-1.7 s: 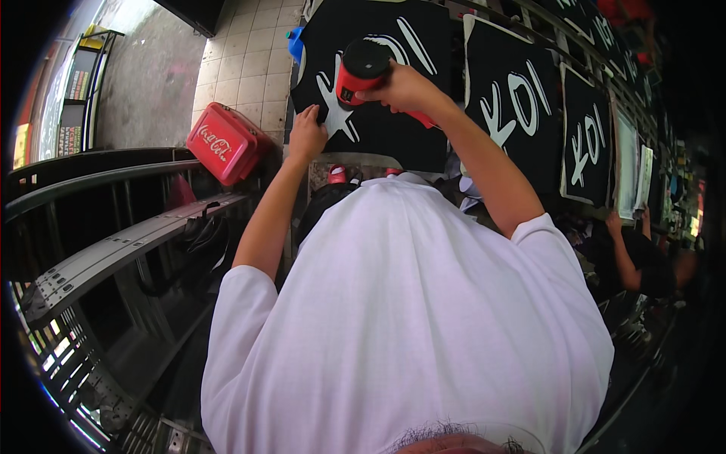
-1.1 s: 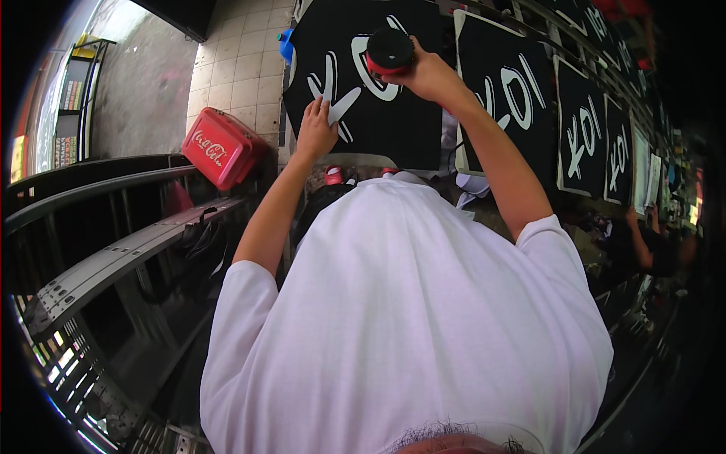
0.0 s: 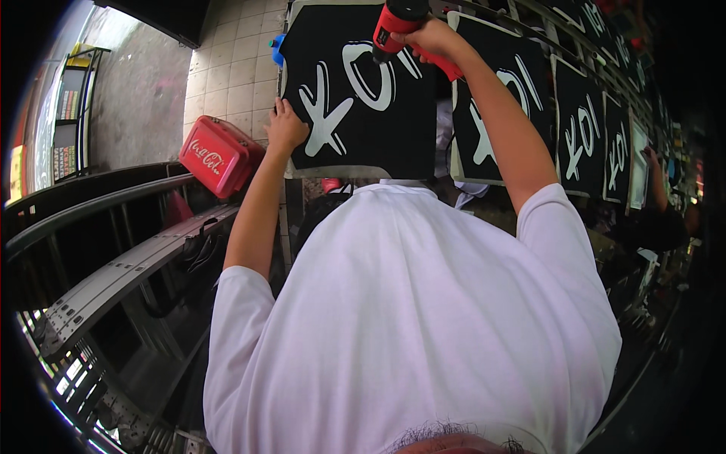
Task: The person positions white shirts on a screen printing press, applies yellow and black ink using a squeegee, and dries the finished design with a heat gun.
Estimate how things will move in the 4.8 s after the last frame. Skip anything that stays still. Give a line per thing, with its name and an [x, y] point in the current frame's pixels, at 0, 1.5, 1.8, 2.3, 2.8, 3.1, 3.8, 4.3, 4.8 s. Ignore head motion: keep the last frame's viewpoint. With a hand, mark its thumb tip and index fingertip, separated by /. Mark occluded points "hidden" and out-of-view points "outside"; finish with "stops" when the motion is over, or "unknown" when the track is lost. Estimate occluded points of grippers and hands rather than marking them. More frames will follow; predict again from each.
red and black heat gun: [400, 25] [351, 24] [361, 43] [389, 73] [409, 71] [413, 64] [407, 68] [420, 57] [413, 35]
left hand: [300, 121]/[281, 98] [292, 127]/[280, 102] [321, 117]/[302, 90] [372, 142]/[346, 96] [366, 140]/[339, 93] unknown
right hand: [390, 35]/[406, 19] [346, 43]/[362, 12] [359, 61]/[378, 30] [386, 92]/[402, 50] [402, 89]/[422, 52] [403, 81]/[422, 54] [402, 93]/[416, 54] [413, 76]/[431, 43] [405, 55]/[424, 29]

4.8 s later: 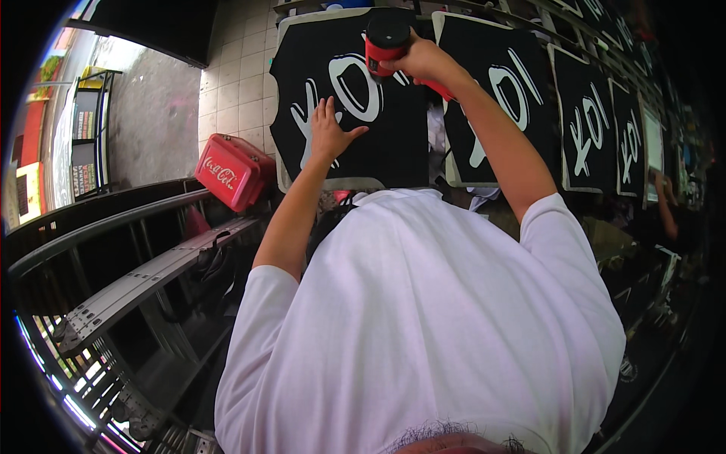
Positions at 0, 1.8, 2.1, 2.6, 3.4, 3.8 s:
red and black heat gun: [388, 43] [328, 32] [328, 42] [339, 51] [357, 71] [375, 77]
left hand: [366, 125]/[327, 94] [357, 116]/[319, 87] [355, 121]/[317, 91] [349, 129]/[312, 105] [345, 129]/[315, 109] [352, 129]/[328, 103]
right hand: [380, 65]/[400, 35] [322, 48]/[338, 18] [325, 59]/[339, 28] [334, 70]/[349, 40] [349, 97]/[370, 57] [370, 100]/[384, 65]

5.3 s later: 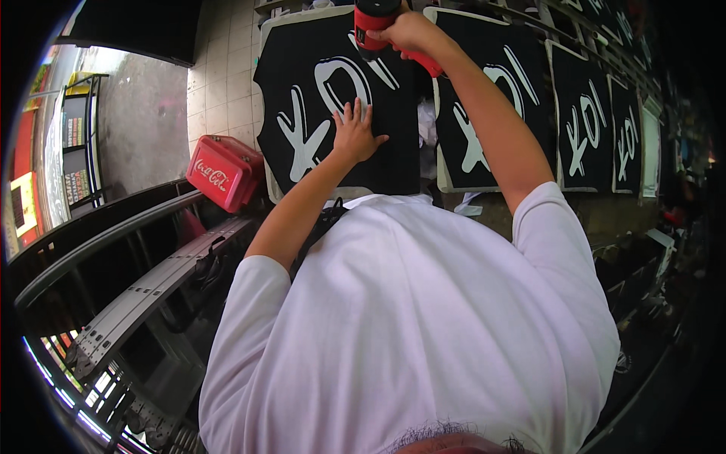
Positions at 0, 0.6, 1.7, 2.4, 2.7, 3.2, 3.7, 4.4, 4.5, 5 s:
red and black heat gun: [378, 23] outside outside [371, 10] [375, 20] [390, 40] [415, 58] [515, 103] [507, 95] [480, 84]
left hand: [386, 134]/[368, 100] [358, 87]/[337, 63] [355, 94]/[335, 67] [357, 101]/[336, 73] [375, 128]/[358, 96] [377, 133]/[358, 101] [388, 141]/[362, 112] [424, 146]/[410, 118] [431, 147]/[418, 117] [429, 147]/[413, 125]
right hand: [365, 33]/[389, 27] [348, 13]/outside [349, 7]/outside [360, 24]/[387, 6] [367, 37]/[392, 18] [385, 59]/[411, 30] [405, 75]/[434, 50] [500, 112]/[518, 108] [493, 105]/[518, 88] [476, 105]/[492, 72]

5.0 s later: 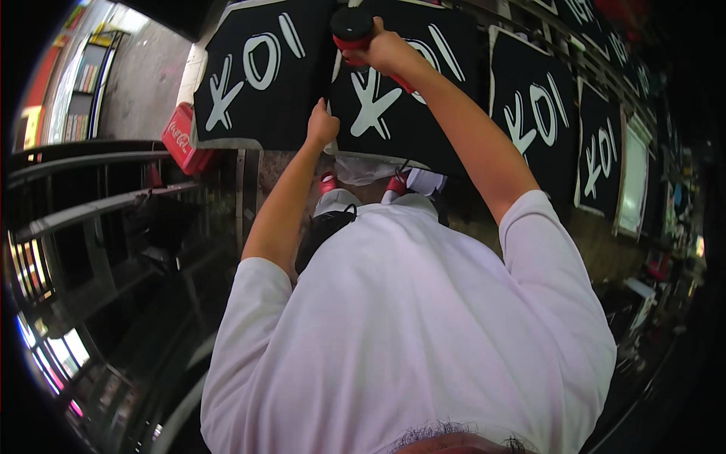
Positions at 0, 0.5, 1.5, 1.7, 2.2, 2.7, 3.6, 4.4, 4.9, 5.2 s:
red and black heat gun: [354, 36] [359, 34] [368, 60] [371, 69] [369, 86] [359, 106] [401, 106] [412, 116] [412, 102] [419, 86]
left hand: [331, 114]/[321, 94] [338, 118]/[332, 94] [336, 113]/[324, 96] [334, 110]/[322, 97] [329, 103]/[323, 99] [319, 99]/[317, 98] [354, 126]/[343, 89] [370, 151]/[349, 98] stops
right hand: [341, 52]/[376, 28] [346, 49]/[381, 26] [359, 80]/[388, 49] [364, 87]/[390, 57] [365, 106]/[386, 77] [358, 126]/[377, 88] [390, 125]/[412, 90] [402, 134]/[425, 101] [398, 119]/[423, 86] [405, 101]/[433, 75]

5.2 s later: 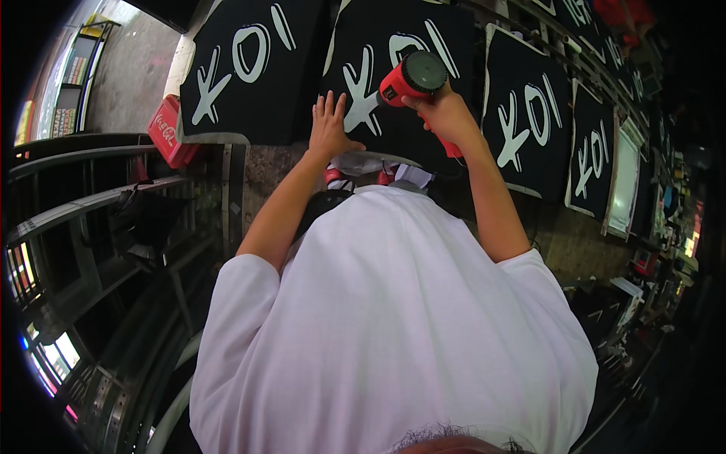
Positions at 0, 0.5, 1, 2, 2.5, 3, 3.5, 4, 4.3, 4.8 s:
red and black heat gun: [414, 83] [426, 75] [410, 66] [390, 17] [385, 11] [380, 25] [379, 50] [380, 33] [422, 39] [416, 12]
left hand: [361, 144]/[343, 90] [367, 133]/[345, 95] [366, 143]/[338, 85] [359, 149]/[339, 92] [358, 146]/[335, 89] [358, 142]/[330, 88] [357, 132]/[324, 87] [363, 138]/[339, 90] [371, 136]/[355, 96] [382, 141]/[364, 103]
right hand: [400, 98]/[429, 72] [413, 86]/[437, 68] [396, 79]/[424, 54] [373, 22]/[397, 36] [369, 15]/[394, 32] [367, 29]/[392, 42] [368, 59]/[401, 42] [366, 46]/[402, 29] [408, 47]/[440, 34] [402, 18]/[422, 27]

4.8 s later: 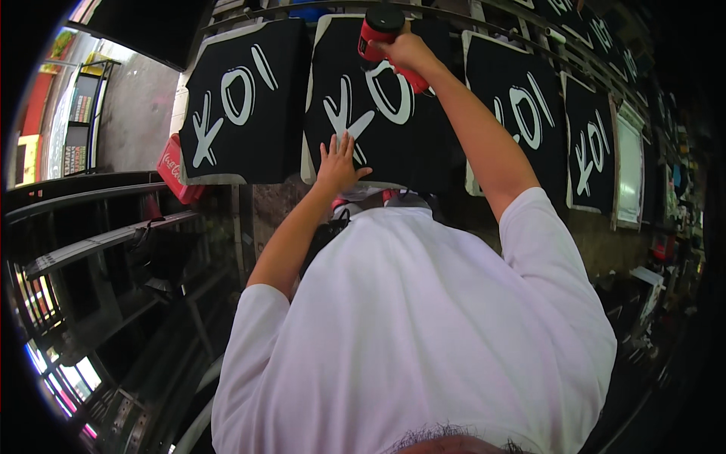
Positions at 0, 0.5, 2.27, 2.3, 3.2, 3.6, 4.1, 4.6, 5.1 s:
red and black heat gun: [382, 35] [384, 32] [432, 79] [432, 79] [429, 52] [416, 39] [407, 32] [390, 25] [409, 29]
left hand: [371, 166]/[350, 131] [373, 164]/[350, 130] [381, 155]/[360, 122] [381, 154]/[360, 121] [362, 137]/[340, 106] [368, 128]/[349, 97] [353, 140]/[324, 108] [355, 142]/[325, 119] [351, 146]/[325, 121]
right hand: [369, 43]/[392, 48] [373, 40]/[398, 33] [421, 89]/[449, 76] [421, 89]/[450, 76] [415, 61]/[444, 51] [404, 40]/[426, 40] [394, 30]/[412, 39] [373, 26]/[393, 32] [396, 32]/[419, 36]

